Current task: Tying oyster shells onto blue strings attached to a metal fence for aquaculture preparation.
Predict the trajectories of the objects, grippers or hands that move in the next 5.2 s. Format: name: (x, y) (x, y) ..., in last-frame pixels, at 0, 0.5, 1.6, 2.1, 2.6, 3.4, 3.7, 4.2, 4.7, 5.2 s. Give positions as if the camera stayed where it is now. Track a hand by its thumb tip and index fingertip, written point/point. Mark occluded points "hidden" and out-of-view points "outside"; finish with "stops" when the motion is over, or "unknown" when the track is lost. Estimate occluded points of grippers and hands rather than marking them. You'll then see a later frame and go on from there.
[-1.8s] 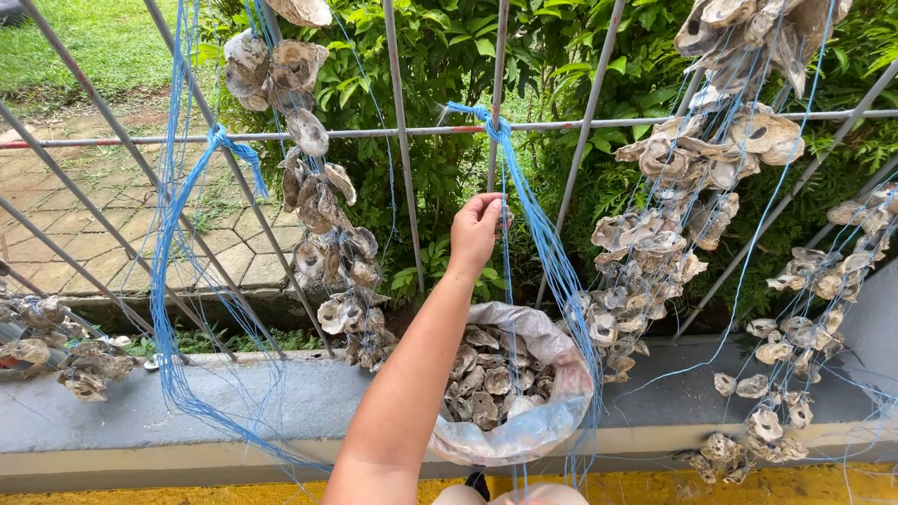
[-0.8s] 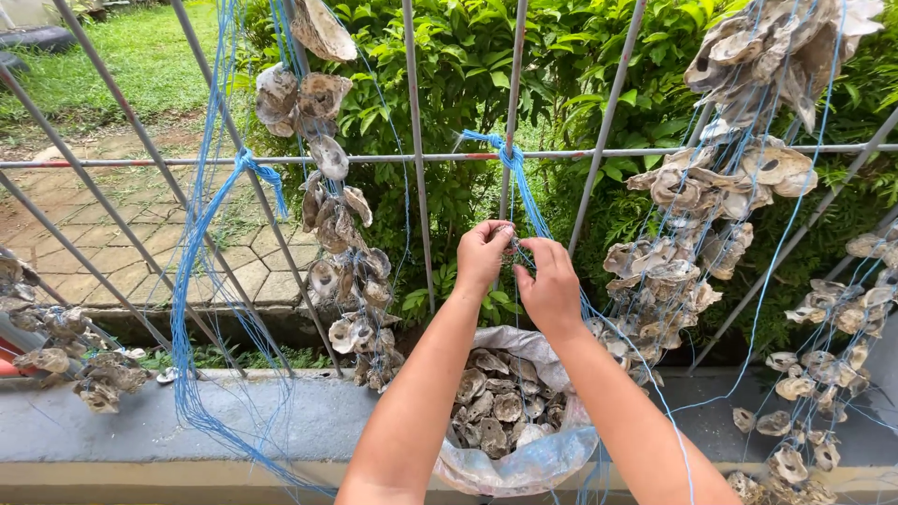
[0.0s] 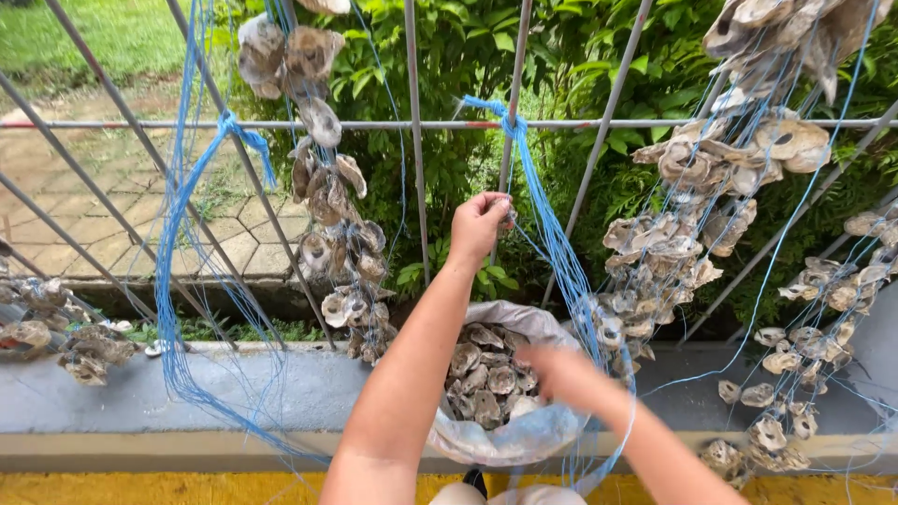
single blue string: (540, 255) (583, 235) (513, 226) (512, 238) (526, 269) (553, 273) (549, 278) (561, 279) (561, 289) (562, 273)
left hand: (506, 200)/(511, 198) (503, 199)/(510, 195) (512, 205)/(515, 200) (509, 214)/(514, 211) (455, 400)/(473, 412) (464, 346)/(462, 342) (466, 359)/(465, 348) (491, 347)/(498, 341) (476, 345)/(482, 337) (471, 362)/(465, 357)
right hand: (541, 377)/(516, 355) (552, 224)/(528, 232) (513, 239)/(511, 238) (510, 255)/(509, 253) (536, 349)/(536, 324) (546, 378)/(534, 372) (544, 362)/(533, 354) (527, 360)/(517, 357) (501, 386)/(499, 377) (522, 378)/(515, 371)

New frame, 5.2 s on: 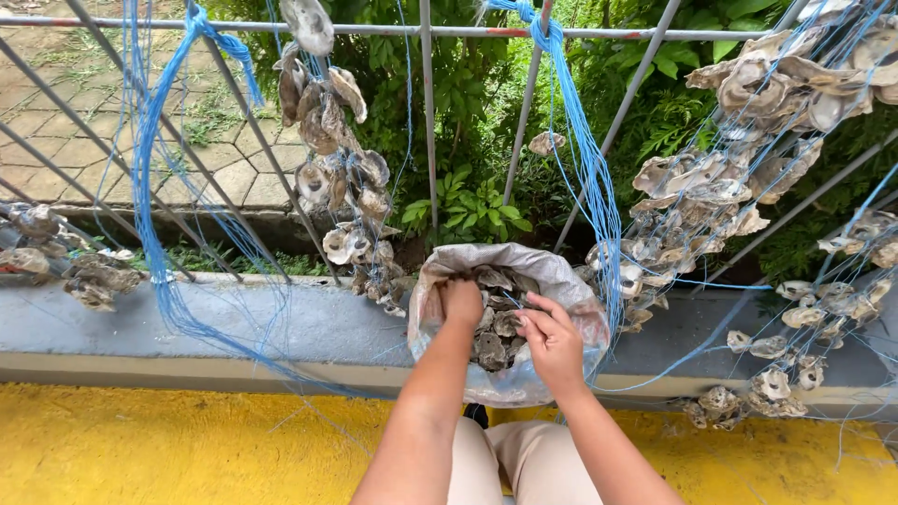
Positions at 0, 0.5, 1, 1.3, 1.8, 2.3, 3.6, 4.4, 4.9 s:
oyster shell with white inside: hidden (473, 264) (489, 289) (486, 303) (484, 312) (485, 304) (443, 278) (438, 276) (464, 282)
single blue string: (577, 208) (566, 205) (563, 222) (566, 215) (511, 299) (477, 260) (468, 321) (478, 224) (508, 255)
left hand: (473, 298)/(467, 293) (476, 266)/(475, 251) (481, 294)/(481, 272) (493, 303)/(496, 295) (474, 319)/(484, 304) (484, 305)/(489, 303) (457, 287)/(444, 262) (445, 282)/(429, 275) (469, 285)/(451, 273)
right hand: (526, 318)/(519, 310) (528, 317)/(526, 301) (500, 314)/(500, 317) (494, 313)/(493, 311) (579, 260)/(567, 269) (533, 312)/(528, 299) (565, 378)/(573, 377) (497, 451)/(493, 450) (545, 429)/(511, 337)

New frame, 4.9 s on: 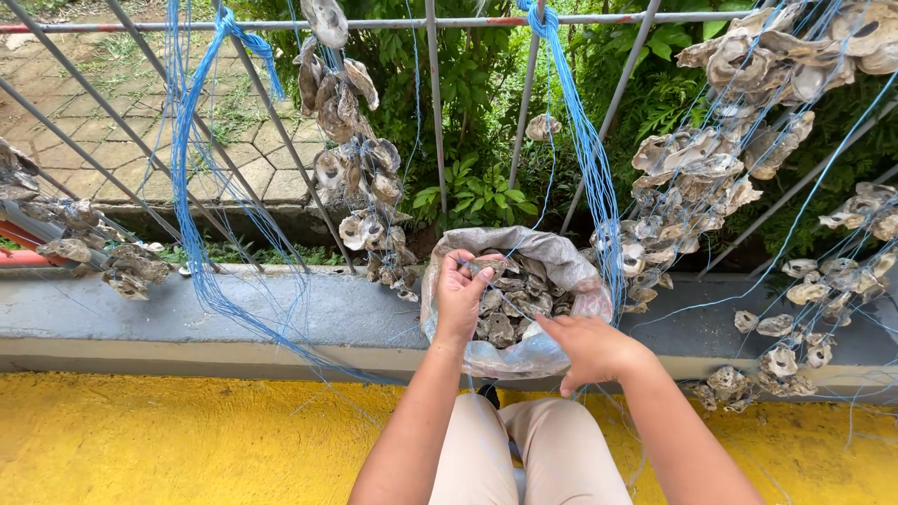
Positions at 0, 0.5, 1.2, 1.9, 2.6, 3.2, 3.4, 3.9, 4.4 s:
oyster shell with white inside: (484, 265) (503, 263) (507, 249) (516, 225) (535, 210) (542, 212) (541, 219) (546, 224) (538, 210)
single blue string: (526, 238) (533, 229) (529, 214) (529, 249) (536, 248) (544, 169) (543, 176) (542, 183) (543, 248)
left hand: (489, 268)/(472, 257) (506, 274)/(486, 262) (517, 249)/(499, 240) (520, 231)/(507, 209) (530, 218)/(531, 203) (537, 203)/(536, 208) (535, 203)/(538, 217) (538, 210)/(541, 225) (538, 227)/(532, 212)
right hand: (563, 403)/(529, 318) (507, 299)/(511, 301) (568, 298)/(570, 296) (530, 289)/(527, 287) (537, 290)/(535, 285) (563, 161)/(558, 150) (541, 180)/(540, 173) (548, 176)/(547, 173) (554, 289)/(553, 288)

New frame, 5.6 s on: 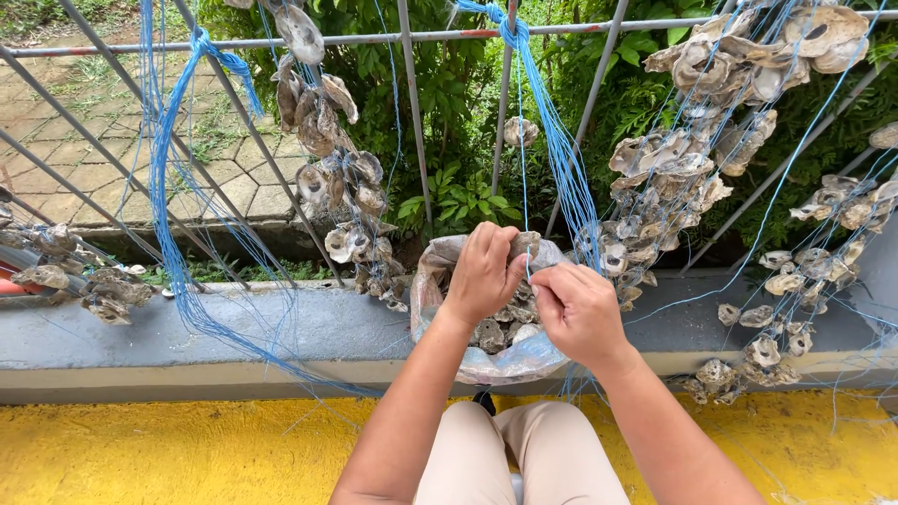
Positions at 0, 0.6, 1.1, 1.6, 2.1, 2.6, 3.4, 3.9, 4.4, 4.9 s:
oyster shell with white inside: (525, 245) (520, 240) (518, 240) (511, 238) (517, 238) (525, 249) (512, 245) (498, 238) (495, 229) (498, 236)
single blue string: (528, 260) (525, 212) (517, 209) (509, 206) (518, 208) (520, 224) (524, 286) (507, 321) (496, 208) (499, 222)
left hand: (528, 254)/(515, 233) (517, 241)/(510, 241) (505, 229)/(504, 238) (501, 230)/(501, 232) (510, 233)/(509, 232) (509, 236)/(506, 233) (508, 237)/(506, 236) (494, 232)/(492, 232) stops
right hand: (537, 289)/(535, 284) (531, 210)/(532, 206) (522, 202)/(519, 205) (523, 216)/(522, 210) (525, 214)/(521, 217) (538, 260)/(546, 265) (537, 383)/(524, 361) (533, 467)/(509, 448) (680, 447)/(673, 444) (500, 246)/(503, 245)

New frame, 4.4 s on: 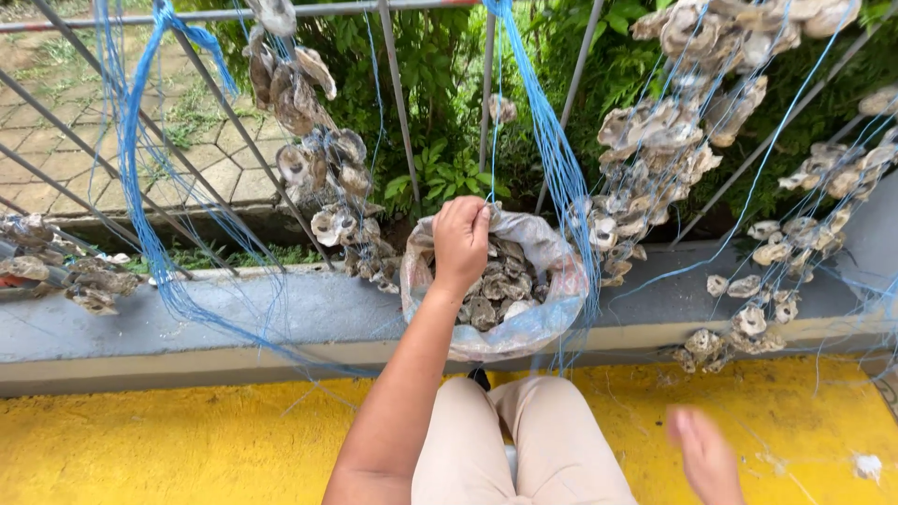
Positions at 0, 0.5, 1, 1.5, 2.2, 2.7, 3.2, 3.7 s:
oyster shell with white inside: (491, 212) (494, 219) (507, 225) (504, 213) (494, 218) (509, 212) stops
single blue string: (492, 189) (496, 204) (499, 232) (501, 240) (507, 242) (504, 237) (517, 248) (518, 247)
left hand: (487, 213)/(486, 213) (488, 216)/(486, 219) (499, 222)/(502, 223) (494, 217)/(499, 190) (486, 205)/(494, 194) (513, 220)/(503, 199) (485, 220)/(490, 208) (444, 287)/(443, 287)
right hand: (677, 425)/(670, 422) (497, 229)/(500, 227) (503, 256)/(503, 256) (506, 265)/(496, 266) (509, 263)/(507, 262) (509, 272)/(503, 266) (515, 275)/(510, 271) (521, 277)/(512, 268)

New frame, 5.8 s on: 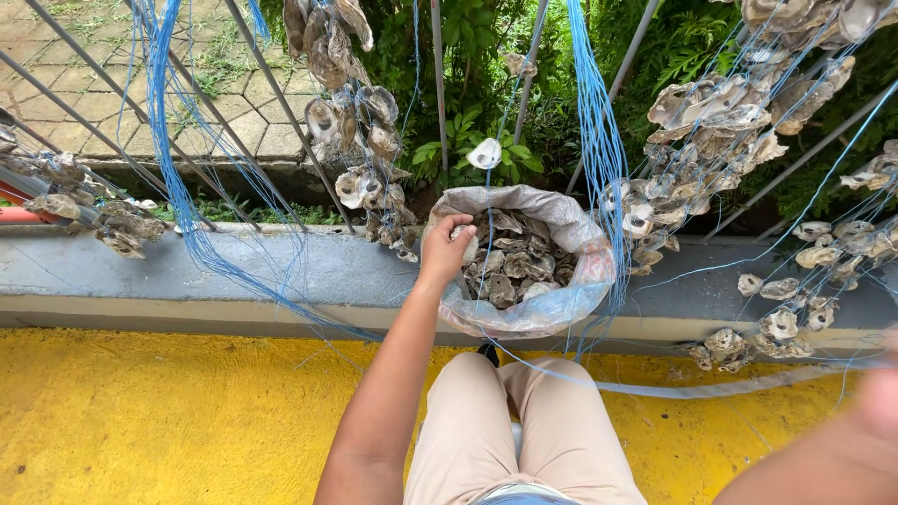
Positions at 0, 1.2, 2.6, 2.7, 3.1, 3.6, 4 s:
rough whitish oyster shell: (466, 243) (501, 272) (501, 281) (501, 282) (503, 284) (465, 277) (473, 279)
single blue string: (488, 267) (563, 173) (547, 179) (553, 177) (534, 179) (506, 272) (502, 269)
left hand: (471, 229)/(468, 222) (500, 278)/(501, 261) (495, 278)/(497, 262) (495, 279)/(497, 263) (499, 282)/(498, 264) (462, 275)/(478, 252) (472, 277)/(484, 255)
right hand: outside/(840, 290) (517, 284)/(510, 264) (521, 277)/(516, 271) (522, 277)/(515, 270) (523, 278)/(516, 272) (541, 272)/(532, 264) (531, 273)/(522, 264)

